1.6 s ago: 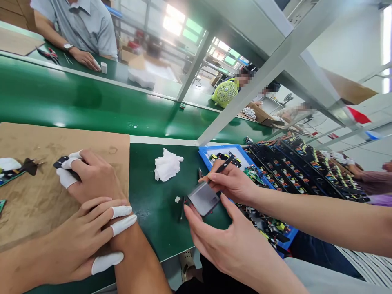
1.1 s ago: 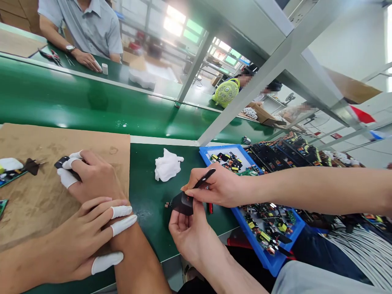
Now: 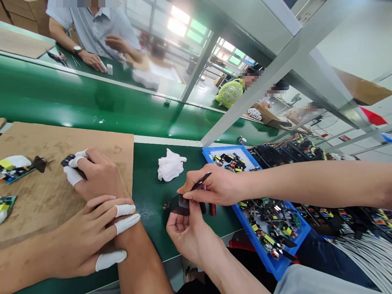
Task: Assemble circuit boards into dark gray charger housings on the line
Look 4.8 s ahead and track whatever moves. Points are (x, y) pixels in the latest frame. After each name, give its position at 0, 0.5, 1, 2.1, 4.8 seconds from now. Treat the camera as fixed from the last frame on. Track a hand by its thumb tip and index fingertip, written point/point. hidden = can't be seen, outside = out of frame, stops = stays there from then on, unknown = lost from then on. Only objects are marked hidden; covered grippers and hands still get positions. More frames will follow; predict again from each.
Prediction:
dark gray assembled charger: (67, 161) (67, 160) (67, 161) (71, 157) (69, 177)
left hand: (118, 238)/(139, 218) (118, 238)/(139, 217) (118, 238)/(136, 218) (132, 246)/(140, 212) unknown
right hand: (152, 230)/(154, 244) (194, 200)/(194, 196) (214, 206)/(190, 205) (111, 162)/(116, 147) (71, 186)/(64, 180)

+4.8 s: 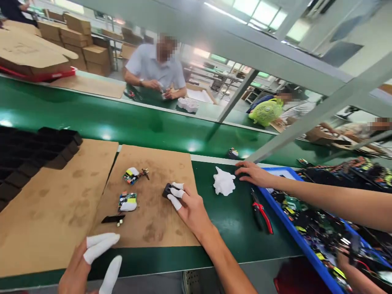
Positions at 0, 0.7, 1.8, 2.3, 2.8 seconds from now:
dark gray assembled charger: (168, 191) (186, 219) (172, 211) stops
right hand: (171, 198)/(166, 193) (190, 209)/(185, 203) (177, 214)/(173, 213) (178, 218)/(172, 211) (177, 222)/(171, 222)

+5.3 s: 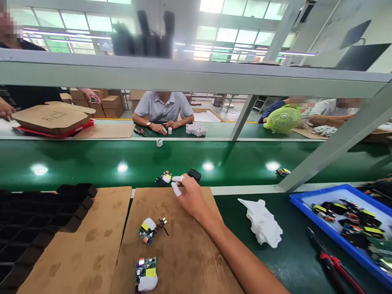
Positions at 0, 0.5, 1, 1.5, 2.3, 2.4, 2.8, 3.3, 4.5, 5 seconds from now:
dark gray assembled charger: (194, 176) (145, 195) stops
dark gray charger housing: hidden hidden hidden (69, 223) (191, 275) (189, 280) (185, 277) (188, 278) (184, 280) (182, 279)
green circuit board with wired plug cap: (165, 178) (152, 177) (148, 171) (184, 227) (228, 248) (229, 257) (241, 277) hidden (192, 280) (190, 279)
right hand: (176, 184)/(173, 185) (149, 177)/(150, 170) (140, 167)/(142, 167) (180, 238)/(183, 214) (242, 263)/(222, 220) (250, 275)/(223, 226) (219, 182)/(217, 176) unknown

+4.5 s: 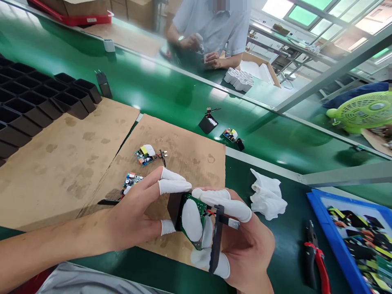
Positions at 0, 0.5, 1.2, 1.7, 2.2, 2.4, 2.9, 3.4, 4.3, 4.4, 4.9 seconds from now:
dark gray charger housing: (178, 211) (176, 210) (178, 208) (181, 210) (184, 220) (182, 219) (180, 214) (179, 213) (179, 213) (179, 213) (185, 215)
green circuit board with wired plug cap: (195, 220) (192, 218) (190, 213) (189, 210) (210, 233) (204, 227) (196, 221) (193, 218) (190, 215) stops
left hand: (182, 219)/(194, 190) (182, 219)/(195, 190) (180, 216)/(196, 190) (186, 224)/(196, 198) (193, 235)/(201, 201) (189, 231)/(200, 202) (186, 228)/(197, 197) (184, 226)/(196, 197) (182, 226)/(196, 198) (183, 228)/(196, 198) (195, 238)/(197, 201)
right hand: (181, 256)/(206, 202) (179, 256)/(202, 198) (179, 240)/(198, 196) (178, 231)/(193, 191) (213, 260)/(215, 204) (200, 257)/(213, 204) (187, 254)/(210, 205) (184, 241)/(204, 202) (179, 240)/(197, 201) (177, 236)/(195, 197) (188, 203)/(199, 180)

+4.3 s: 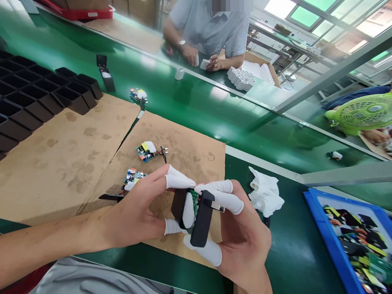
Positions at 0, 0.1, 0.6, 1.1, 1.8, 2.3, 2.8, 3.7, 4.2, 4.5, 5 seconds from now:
dark gray charger housing: (180, 207) (181, 207) (186, 210) (185, 205) (182, 194) (171, 197) (194, 225) (179, 224) (181, 210) (181, 209) (184, 214)
green circuit board with wired plug cap: (191, 209) (190, 208) (192, 209) (191, 200) (188, 192) (189, 190) (191, 200) (196, 216) (192, 215) (194, 215) (198, 221)
left hand: (183, 220)/(197, 193) (183, 222)/(197, 193) (195, 232)/(198, 196) (193, 219)/(197, 192) (188, 209)/(191, 180) (173, 204)/(182, 176) (185, 251)/(177, 214) (184, 234)/(182, 196) (205, 239)/(197, 213) (202, 235)/(195, 212) (201, 236)/(196, 215)
right hand: (180, 233)/(199, 195) (178, 230)/(197, 192) (189, 198)/(200, 175) (181, 204)/(193, 184) (175, 203)/(192, 177) (188, 208)/(194, 199) (201, 221)/(187, 208) (199, 236)/(201, 232) (194, 226)/(200, 208) (197, 223)/(199, 208) (213, 230)/(215, 209)

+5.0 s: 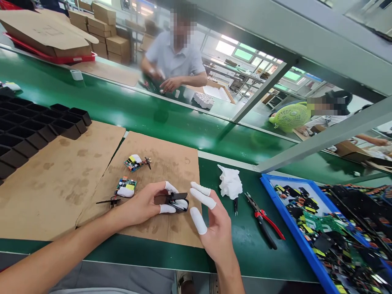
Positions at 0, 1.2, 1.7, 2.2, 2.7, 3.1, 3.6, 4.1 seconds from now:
left hand: (181, 211)/(177, 200) (177, 210)/(177, 200) (176, 210)/(177, 199) (162, 214)/(163, 188) (145, 230)/(149, 216) (144, 230)/(150, 217) stops
right hand: (189, 205)/(187, 189) (181, 210)/(170, 200) (182, 214)/(171, 200) (184, 212)/(174, 199) (179, 205)/(172, 193) (177, 206)/(173, 194) (175, 208)/(168, 196) (174, 206)/(173, 196)

